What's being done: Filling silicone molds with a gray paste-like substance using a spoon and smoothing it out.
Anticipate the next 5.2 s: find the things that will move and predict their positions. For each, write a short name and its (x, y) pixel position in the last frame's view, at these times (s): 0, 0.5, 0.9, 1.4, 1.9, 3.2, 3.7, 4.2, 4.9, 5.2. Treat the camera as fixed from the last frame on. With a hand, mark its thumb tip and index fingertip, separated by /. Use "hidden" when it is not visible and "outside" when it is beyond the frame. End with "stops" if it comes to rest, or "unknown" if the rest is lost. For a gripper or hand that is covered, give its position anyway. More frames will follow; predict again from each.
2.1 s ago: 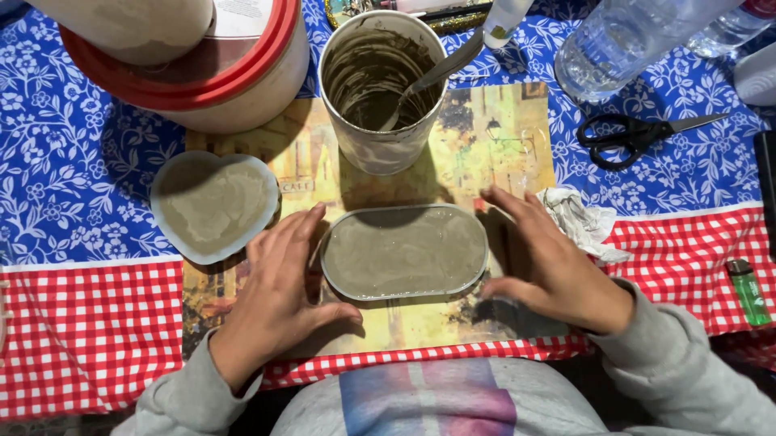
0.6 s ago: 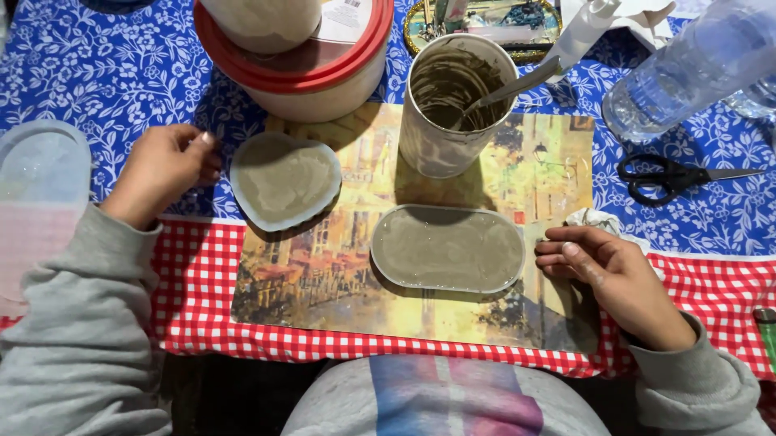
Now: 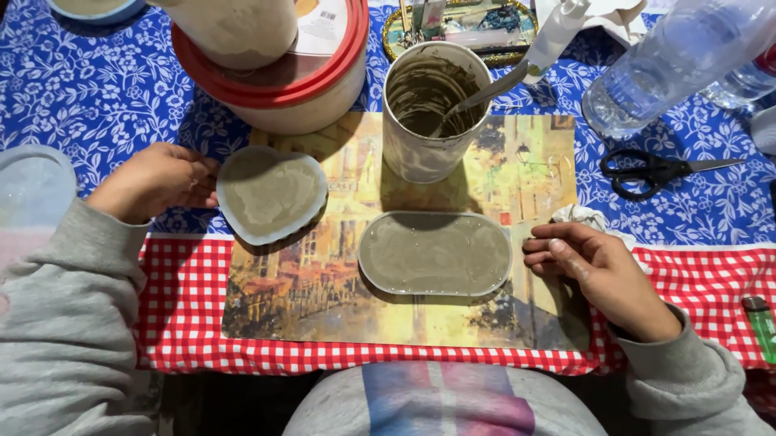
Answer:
left hand: (206, 171)/(221, 173) (339, 223)/(339, 175) (318, 224)/(317, 152) (305, 234)/(313, 152) (352, 259)/(345, 240) (306, 230)/(205, 152) (317, 250)/(230, 170) (325, 218)/(330, 189) (314, 212)/(314, 183) (312, 217)/(312, 187)

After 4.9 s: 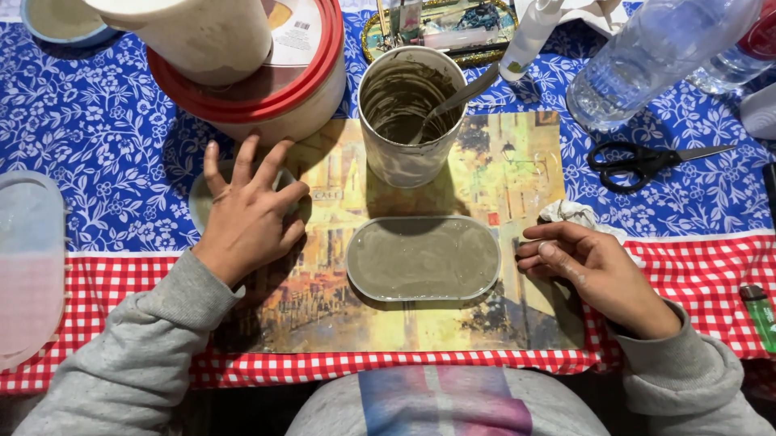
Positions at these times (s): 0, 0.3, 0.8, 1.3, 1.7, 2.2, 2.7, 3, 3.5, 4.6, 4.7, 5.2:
round blue mold filled with gray paste: (68, 15) (68, 15) (68, 15) (68, 15) (68, 15) (68, 15) (68, 15) (68, 15) (68, 15) outside outside outside
left hand: (302, 224)/(300, 195) (299, 228)/(298, 199) (292, 238)/(289, 212) (177, 200)/(167, 178) (273, 246)/(266, 217) (346, 261)/(358, 238) (317, 253)/(318, 230) (269, 235)/(263, 196) (107, 120)/(103, 100) (130, 110)/(128, 80) (138, 114)/(137, 86) (165, 124)/(170, 102)
right hand: (544, 247)/(525, 234) (543, 248)/(524, 235) (543, 248)/(525, 235) (545, 246)/(526, 235) (543, 244)/(523, 233) (530, 242)/(509, 237) (526, 242)/(504, 239) (525, 241)/(505, 238) (535, 232)/(514, 227) stops

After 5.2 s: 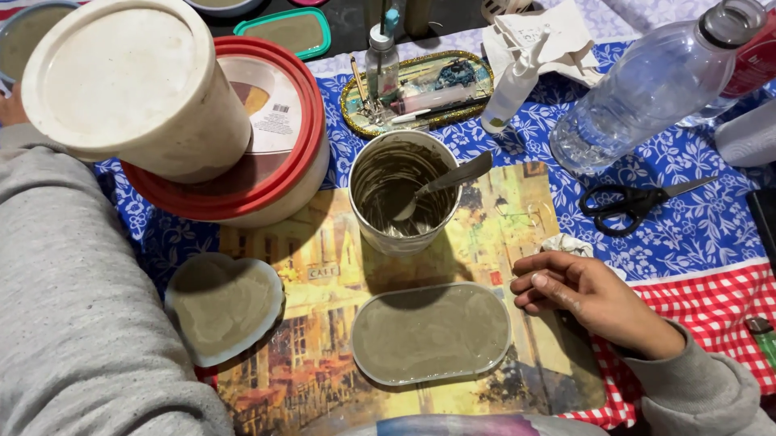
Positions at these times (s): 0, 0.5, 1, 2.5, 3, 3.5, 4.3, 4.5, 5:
round blue mold filled with gray paste: (34, 41) (55, 31) hidden hidden hidden hidden hidden hidden hidden
left hand: (139, 197)/(142, 171) (141, 172)/(150, 144) (270, 404)/(273, 349) (330, 357)/(338, 363) (345, 361)/(337, 354) (345, 361)/(331, 352) (308, 360)/(298, 353) (302, 356)/(291, 353) (293, 347)/(296, 337)

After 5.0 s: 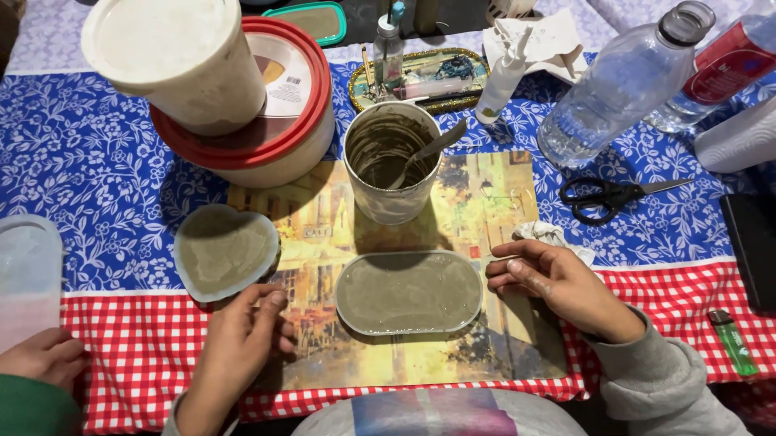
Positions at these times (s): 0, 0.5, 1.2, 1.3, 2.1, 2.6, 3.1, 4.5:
left hand: (282, 299)/(286, 294) (320, 297)/(330, 288) (317, 300)/(324, 289) (321, 301)/(328, 290) (336, 307)/(340, 295) stops

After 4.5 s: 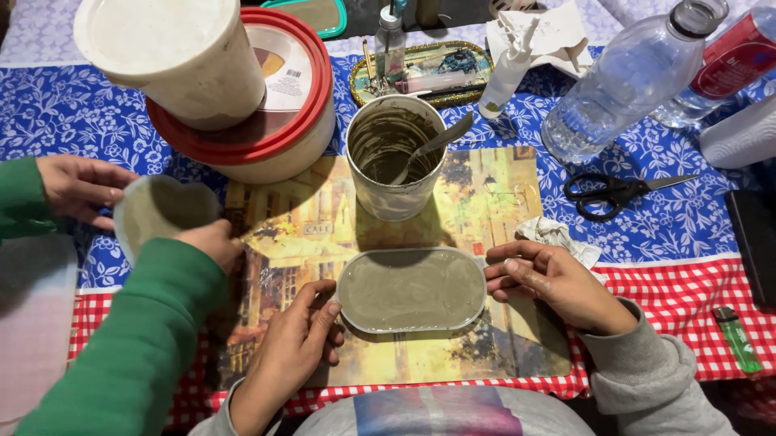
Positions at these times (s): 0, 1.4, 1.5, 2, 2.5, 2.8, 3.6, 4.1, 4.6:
oval silicone mold filled with gray paste: (411, 289) (411, 290) (411, 290) (390, 287) (344, 276) (316, 269) (266, 251) (241, 243) (236, 237)
left hand: (338, 304)/(340, 289) (338, 305)/(347, 280) (339, 305)/(346, 277) (322, 295)/(317, 266) (266, 285)/(262, 259) (235, 280)/(230, 259) (307, 327)/(302, 308) (339, 272)/(319, 257) (322, 271)/(303, 266)
right hand: (507, 263)/(488, 258) (506, 263)/(487, 260) (507, 264)/(487, 257) (490, 266)/(469, 253) (438, 257)/(427, 249) (410, 246)/(398, 246) (358, 233)/(347, 228) (336, 225)/(322, 220) (351, 253)/(338, 241)

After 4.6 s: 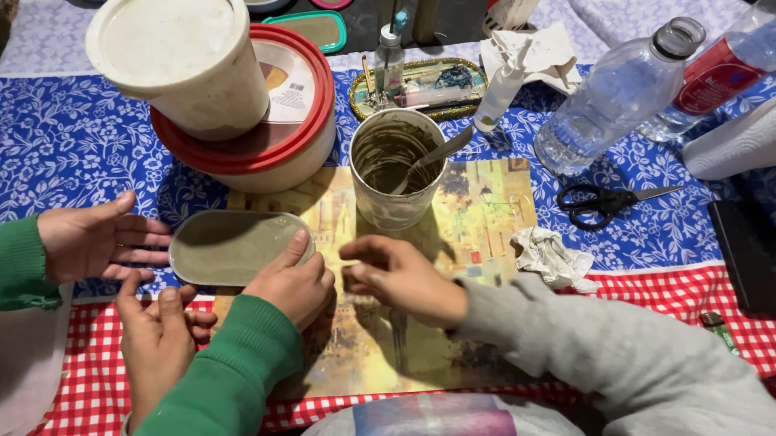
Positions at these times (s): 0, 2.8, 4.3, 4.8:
large empty translucent oval mold: (27, 345) hidden (334, 283) (337, 285)
crumpled stained paper towel: (553, 258) (550, 248) (552, 250) (583, 218)
right hand: (355, 264)/(341, 252) (563, 262)/(566, 243) (564, 263)/(568, 245) (541, 274)/(545, 243)

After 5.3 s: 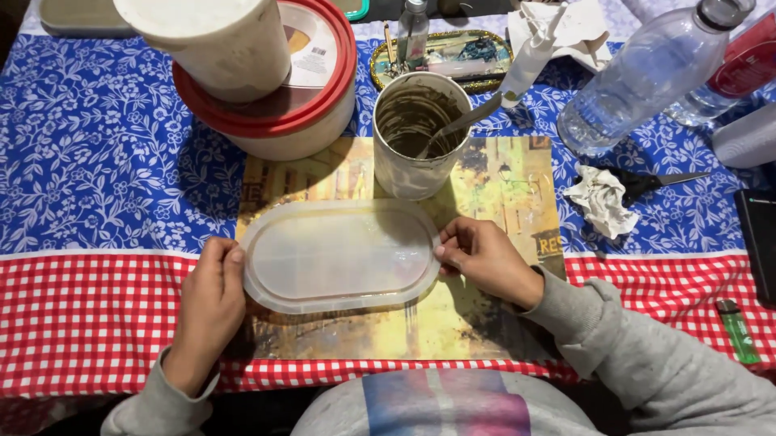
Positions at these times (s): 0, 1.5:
large empty translucent oval mold: (341, 256) (392, 276)
left hand: (238, 250)/(239, 251) (282, 266)/(285, 272)
right hand: (439, 249)/(440, 246) (520, 254)/(514, 242)

